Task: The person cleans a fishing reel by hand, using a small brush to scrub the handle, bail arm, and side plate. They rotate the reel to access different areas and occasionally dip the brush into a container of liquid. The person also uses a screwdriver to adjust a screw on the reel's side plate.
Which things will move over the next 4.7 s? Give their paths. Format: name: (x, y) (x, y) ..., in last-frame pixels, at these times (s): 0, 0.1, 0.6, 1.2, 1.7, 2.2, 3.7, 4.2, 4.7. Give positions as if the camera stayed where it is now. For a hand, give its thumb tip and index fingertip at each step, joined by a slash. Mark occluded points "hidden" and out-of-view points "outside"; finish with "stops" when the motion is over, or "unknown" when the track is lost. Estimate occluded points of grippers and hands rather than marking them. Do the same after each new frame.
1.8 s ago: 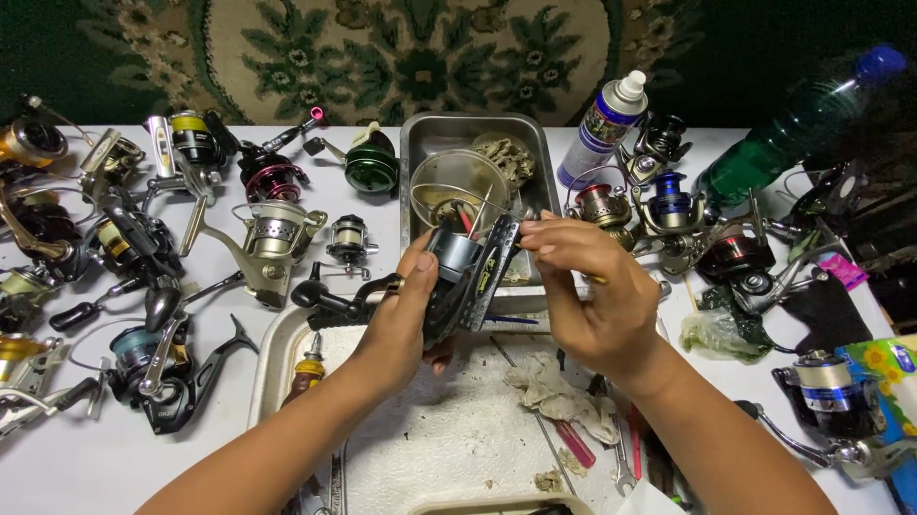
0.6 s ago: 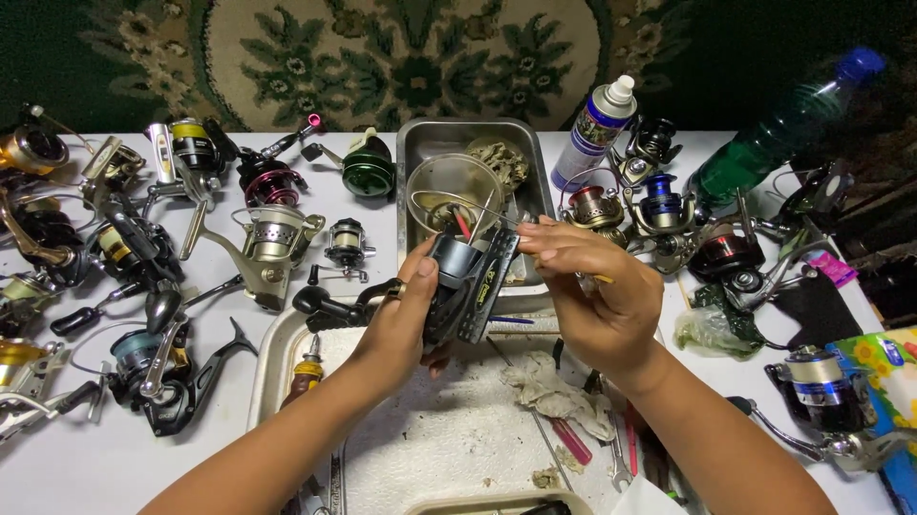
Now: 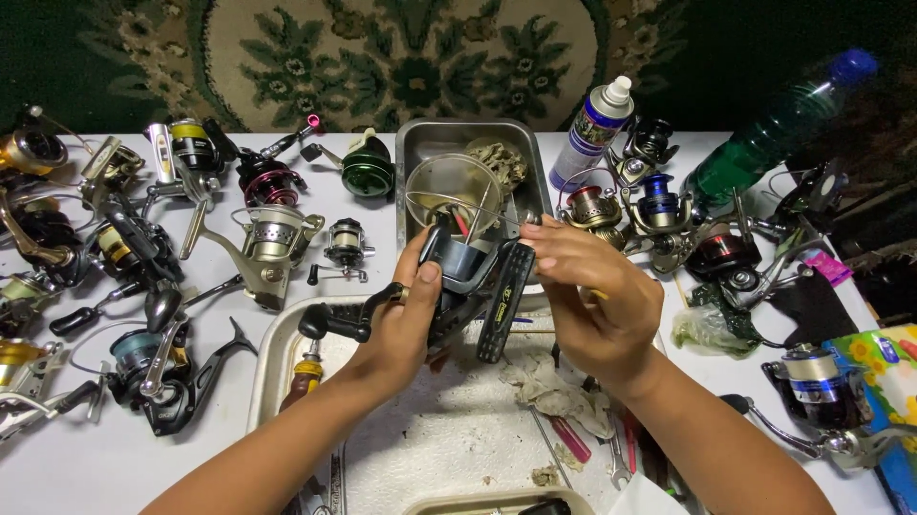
black spinning fishing reel without spool: (461, 283) (460, 283) (453, 279) (453, 280) (455, 282) (454, 277) (450, 269) (451, 277) (462, 275)
thin wooden stick brush: (585, 289) (584, 295) (587, 251) (580, 272) (581, 268) (579, 260) (578, 239) (575, 265) (562, 259)
left hand: (425, 269)/(437, 240) (422, 268)/(440, 241) (414, 256)/(448, 234) (412, 260)/(438, 234) (412, 266)/(430, 237) (408, 269)/(421, 238) (415, 254)/(449, 234) (413, 269)/(426, 245) (432, 265)/(478, 301)
right hand: (533, 264)/(535, 274) (536, 268)/(534, 280) (568, 250)/(581, 255) (534, 259)/(541, 267) (533, 255)/(541, 265) (535, 253)/(540, 257) (562, 237)/(570, 241) (532, 250)/(544, 258) (530, 248)/(535, 258)

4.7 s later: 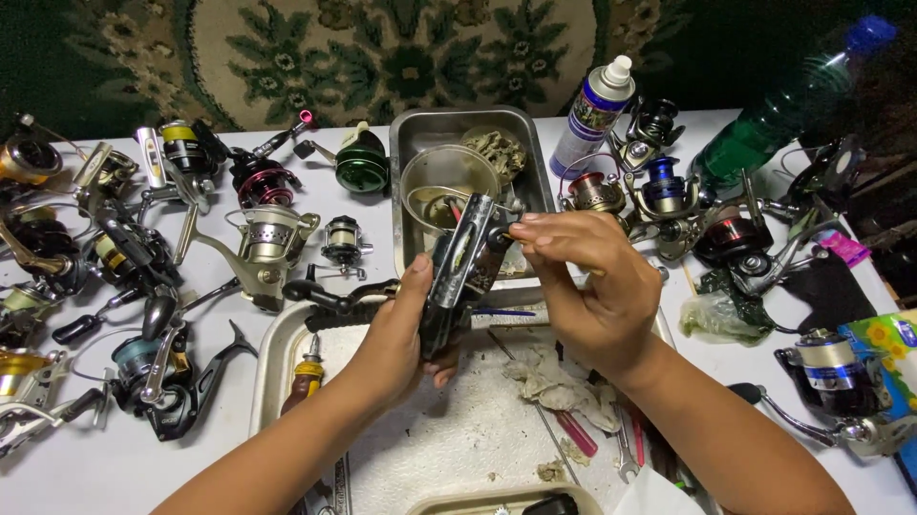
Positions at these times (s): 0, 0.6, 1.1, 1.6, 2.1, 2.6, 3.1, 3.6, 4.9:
black spinning fishing reel without spool: (457, 272) (451, 272) (443, 269) (402, 243) (410, 255) (403, 249) (381, 243) (363, 227) (395, 255)
thin wooden stick brush: (559, 252) (563, 230) (578, 229) (598, 308) (533, 377) (515, 362) (520, 338) stops
long red-handled screwdriver: (555, 441) (555, 441) (555, 441) (555, 441) (555, 441) (555, 441) (541, 429) (550, 427) (531, 332)
left hand: (424, 263)/(476, 297) (432, 261)/(463, 319) (422, 263)/(449, 326) (386, 254)/(434, 269) (385, 261)/(427, 299) (385, 259)/(415, 296) (356, 257)/(430, 253) (353, 235)/(384, 223) (398, 273)/(393, 240)
right hand: (523, 243)/(529, 253) (540, 230)/(550, 229) (596, 225)/(606, 215) (560, 314)/(551, 298) (549, 386)/(546, 386) (577, 358)/(567, 354) (561, 466)/(563, 461) (566, 499)/(558, 466) (568, 377)/(550, 334)

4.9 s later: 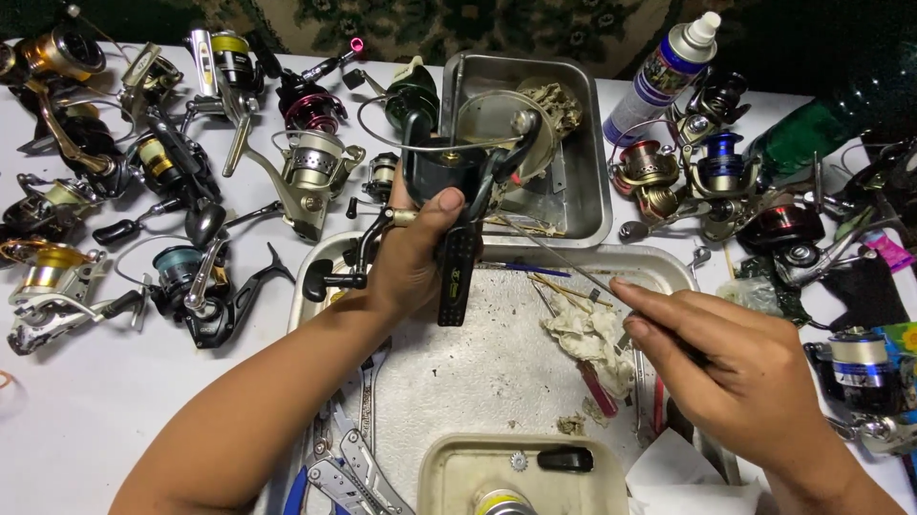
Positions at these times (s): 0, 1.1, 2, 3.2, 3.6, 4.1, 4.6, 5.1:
black spinning fishing reel without spool: (450, 193) (469, 213) (472, 213) (488, 233) (487, 234) (482, 216) (489, 218) (437, 276)
long red-handled screwdriver: (595, 280) (595, 300) (596, 300) (589, 296) (589, 296) (599, 285) (607, 292) (589, 349)
left hand: (454, 211)/(447, 180) (489, 238)/(461, 157) (499, 247)/(461, 154) (512, 267)/(467, 176) (505, 266)/(470, 176) (516, 255)/(467, 163) (522, 254)/(475, 166) (464, 306)/(410, 216)
right hand: (631, 327)/(618, 282) (649, 346)/(615, 318) (645, 349)/(628, 309) (656, 363)/(608, 308) (661, 355)/(610, 304) (687, 329)/(620, 281) (666, 342)/(616, 292) (647, 390)/(610, 363)

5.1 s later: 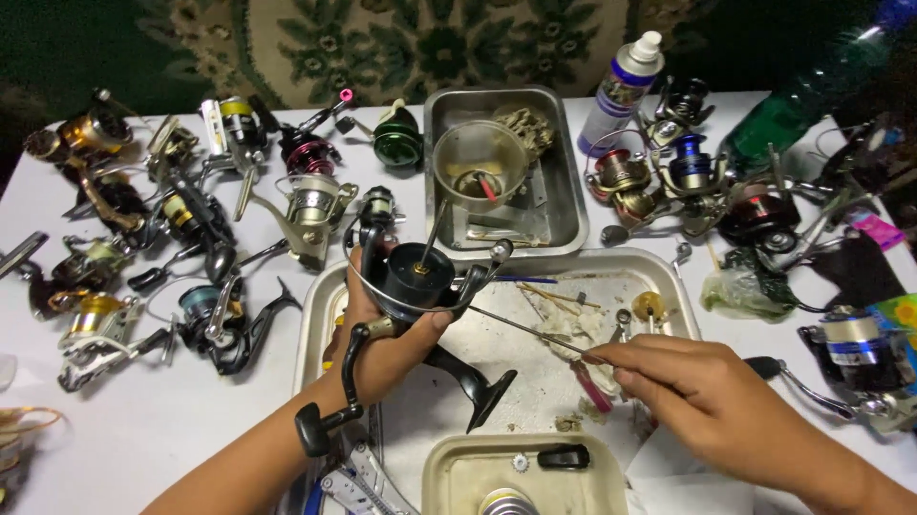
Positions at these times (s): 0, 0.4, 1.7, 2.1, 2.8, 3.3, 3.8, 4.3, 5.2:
black spinning fishing reel without spool: (418, 289) (400, 290) (379, 268) (382, 271) (388, 270) (386, 269) (384, 269) (383, 265) (397, 271)
long red-handled screwdriver: (566, 345) (550, 328) (528, 295) (532, 297) (532, 299) (531, 297) (538, 290) (540, 282) (533, 277)
left hand: (442, 313)/(393, 239) (422, 301)/(384, 242) (376, 268)/(402, 298) (376, 269)/(403, 317) (390, 275)/(415, 298) (393, 274)/(409, 325) (393, 272)/(413, 319) (386, 270)/(409, 317) (405, 282)/(380, 244)
right hand: (621, 379)/(588, 357) (597, 362)/(580, 331) (561, 317)/(565, 298) (560, 331)/(566, 275) (579, 314)/(575, 302) (564, 316)/(563, 286) (570, 311)/(572, 284) (569, 303)/(562, 265) (565, 285)/(561, 280)

